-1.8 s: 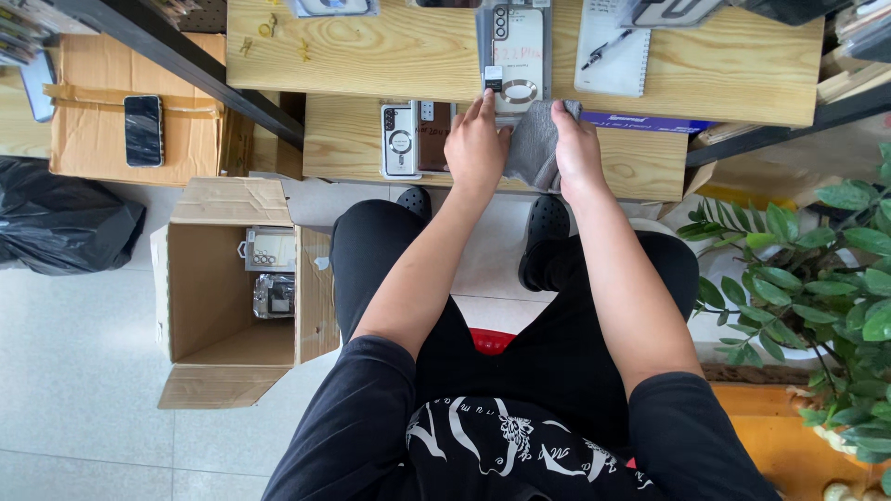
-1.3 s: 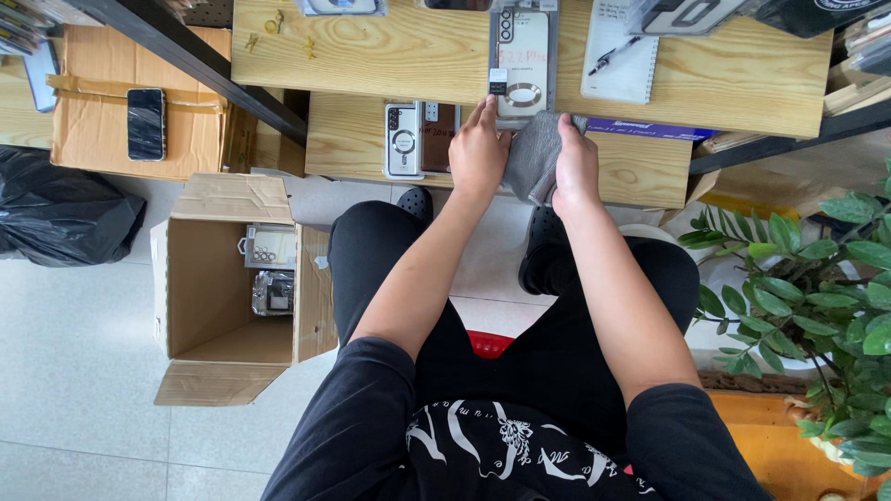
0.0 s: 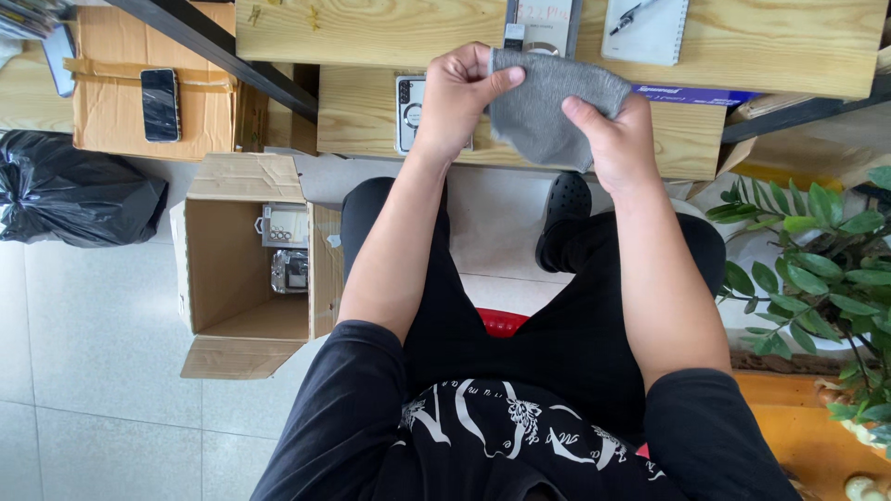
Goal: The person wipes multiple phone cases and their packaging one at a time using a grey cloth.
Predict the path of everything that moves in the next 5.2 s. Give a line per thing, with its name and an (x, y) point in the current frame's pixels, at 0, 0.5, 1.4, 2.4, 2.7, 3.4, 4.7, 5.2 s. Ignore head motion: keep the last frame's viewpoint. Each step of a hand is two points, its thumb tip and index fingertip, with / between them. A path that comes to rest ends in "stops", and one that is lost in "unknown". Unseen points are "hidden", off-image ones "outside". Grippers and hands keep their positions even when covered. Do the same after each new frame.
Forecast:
grey cloth: (551, 106) (551, 105) (612, 91) (615, 83) (646, 85) (664, 64) (549, 77) (496, 156)
brown phone case in white retail box: (449, 107) (449, 107) (449, 107) (482, 113) (557, 189) (636, 183) (509, 170) (479, 111)
left hand: (521, 74)/(507, 75) (509, 61)/(488, 94) (461, 154)/(444, 149) (469, 141)/(462, 149) (519, 206)/(510, 205) (506, 163)/(563, 106) (502, 121)/(557, 110) (426, 65)/(485, 42)
right hand: (565, 101)/(566, 83) (585, 90)/(575, 74) (658, 46)/(641, 58) (659, 40)/(641, 49) (691, 49)/(688, 94) (665, 50)/(651, 76) (511, 173)/(505, 93) (461, 220)/(452, 166)

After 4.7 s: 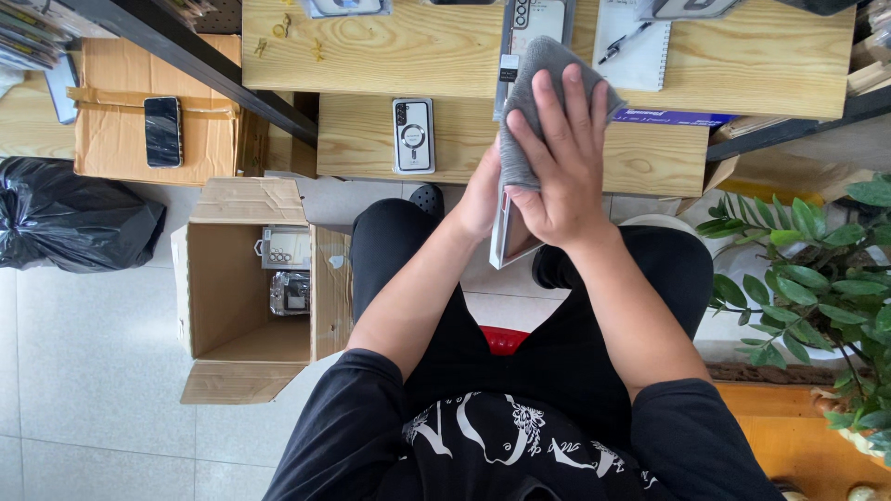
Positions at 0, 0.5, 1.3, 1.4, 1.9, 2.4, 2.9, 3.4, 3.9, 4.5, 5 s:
grey cloth: (548, 100) (498, 175) (525, 118) (533, 107) (493, 153) (473, 189) (535, 94) (493, 170) (513, 181) (555, 95) (509, 152)
brown phone case in white retail box: (518, 188) (487, 131) (522, 143) (524, 148) (489, 117) (428, 112) (513, 184) (473, 123) (440, 111) (512, 173) (474, 129)
left hand: (502, 141)/(554, 130) (430, 90)/(485, 68) (507, 122)/(510, 72) (519, 131)/(514, 80) (488, 116)/(466, 56) (382, 72)/(430, 81) (477, 117)/(532, 104) (414, 93)/(488, 74) (380, 86)/(444, 39) (479, 149)/(539, 127) (411, 105)/(487, 79)
right hand: (515, 190)/(507, 115) (465, 236)/(455, 184) (519, 166)/(526, 105) (531, 152)/(540, 94) (492, 184)/(494, 139) (481, 224)/(466, 190) (502, 167)/(501, 101) (455, 231)/(450, 186) (530, 192)/(521, 216) (529, 158)/(547, 93) (476, 213)/(471, 160)

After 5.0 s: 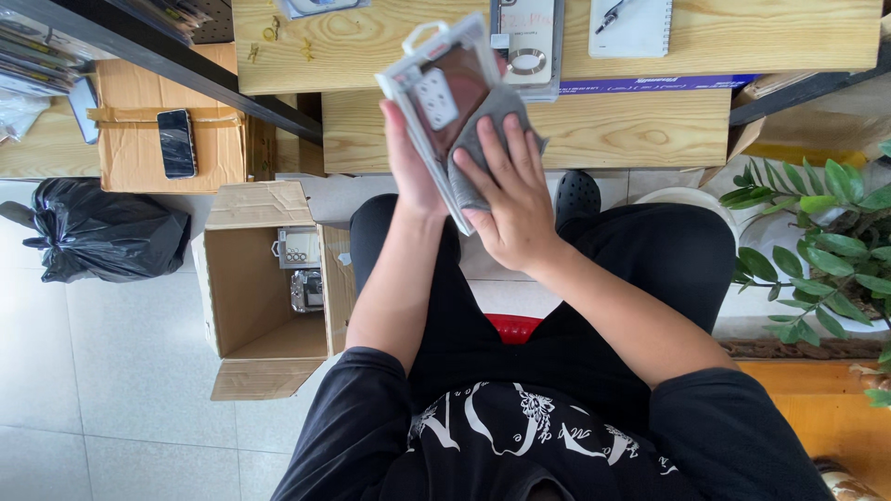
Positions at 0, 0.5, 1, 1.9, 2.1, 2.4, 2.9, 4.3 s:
grey cloth: (494, 142) (515, 168) (549, 75) (522, 153) (573, 119) (533, 149) (543, 155) (531, 161)
brown phone case in white retail box: (454, 122) (432, 111) (509, 165) (464, 125) (516, 152) (464, 120) (447, 118) (436, 140)
left hand: (387, 103)/(463, 69) (372, 99)/(433, 43) (473, 138)/(538, 97) (396, 89)/(448, 63) (464, 111)/(526, 91) (403, 87)/(460, 58) (382, 107)/(462, 36) (436, 177)/(410, 97)
right hand: (465, 207)/(456, 154) (539, 156)/(515, 157) (537, 119)/(549, 58) (524, 157)/(517, 103) (578, 129)/(583, 66) (532, 149)/(530, 100) (547, 146)/(522, 133) (546, 134)/(516, 136)

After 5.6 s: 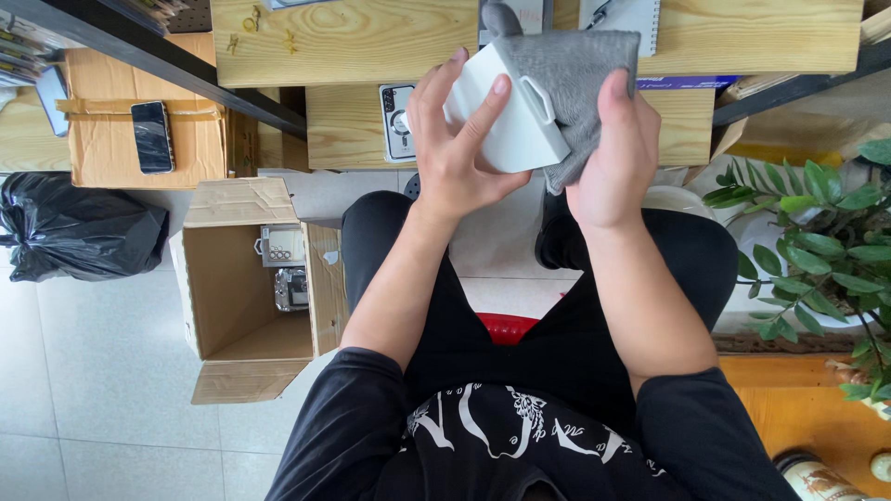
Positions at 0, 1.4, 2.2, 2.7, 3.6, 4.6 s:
grey cloth: (578, 90) (535, 100) (526, 110) (558, 93) (523, 79) (546, 115)
brown phone case in white retail box: (497, 114) (447, 101) (439, 102) (461, 110) (473, 119) (462, 110)
left hand: (531, 148)/(503, 84) (492, 123)/(451, 69) (495, 117)/(442, 51) (509, 141)/(486, 59) (523, 153)/(492, 83) (522, 139)/(476, 68)
right hand: (620, 75)/(569, 55) (545, 105)/(515, 69) (547, 122)/(526, 84) (584, 79)/(556, 47) (533, 98)/(516, 72) (563, 109)/(535, 89)

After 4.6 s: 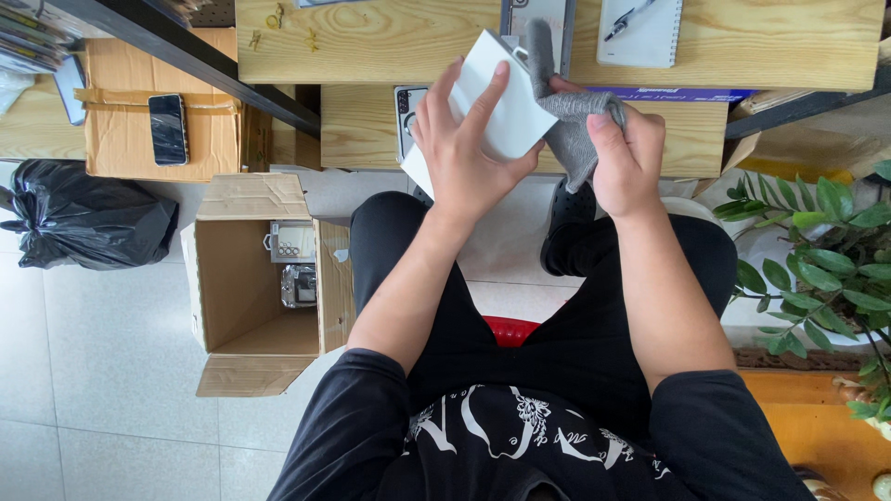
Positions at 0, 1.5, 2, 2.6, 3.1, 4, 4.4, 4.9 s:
grey cloth: (571, 118) (594, 101) (592, 91) (608, 82) (565, 103) (556, 89) (533, 86) (484, 218)
brown phone case in white retail box: (484, 111) (507, 109) (532, 169) (525, 158) (504, 117) (518, 175) (503, 166) (467, 147)
left hand: (543, 142)/(502, 70) (547, 153)/(525, 76) (539, 198)/(558, 112) (474, 125)/(560, 96) (450, 93)/(457, 89) (494, 123)/(544, 111) (477, 106)/(525, 86) (391, 86)/(462, 34)
right hand: (589, 113)/(561, 92) (618, 87)/(583, 72) (618, 91)/(575, 67) (616, 76)/(605, 112) (553, 110)/(565, 149) (501, 157)/(516, 75) (477, 170)/(482, 100) (461, 280)/(434, 244)

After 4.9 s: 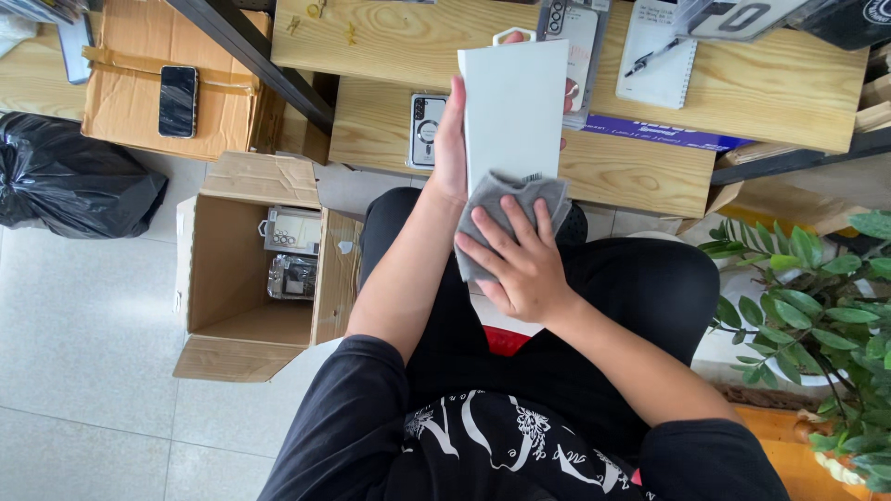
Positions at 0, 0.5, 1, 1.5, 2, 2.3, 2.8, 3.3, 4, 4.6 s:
grey cloth: (508, 220) (651, 177) (563, 108) (530, 180) (548, 223) (595, 163) (581, 127) (534, 228) (548, 183) (521, 254)
brown phone case in white retail box: (512, 146) (531, 140) (544, 167) (525, 142) (503, 126) (548, 158) (539, 170) (513, 135) (557, 174) (502, 134)
left hand: (455, 78)/(522, 43) (487, 84)/(542, 44) (507, 99)/(565, 75) (469, 93)/(533, 56) (450, 76)/(537, 64) (522, 121)/(568, 84) (511, 131)/(561, 116) (468, 98)/(509, 57) (517, 117)/(579, 100) (445, 78)/(535, 67)
right hand: (477, 278)/(458, 239) (671, 210)/(660, 161) (509, 186)/(528, 91) (502, 241)/(528, 171) (556, 229)/(560, 196) (580, 190)/(603, 124) (541, 178)/(584, 105) (534, 240)/(545, 192) (500, 234)/(499, 173) (530, 289)/(503, 233)

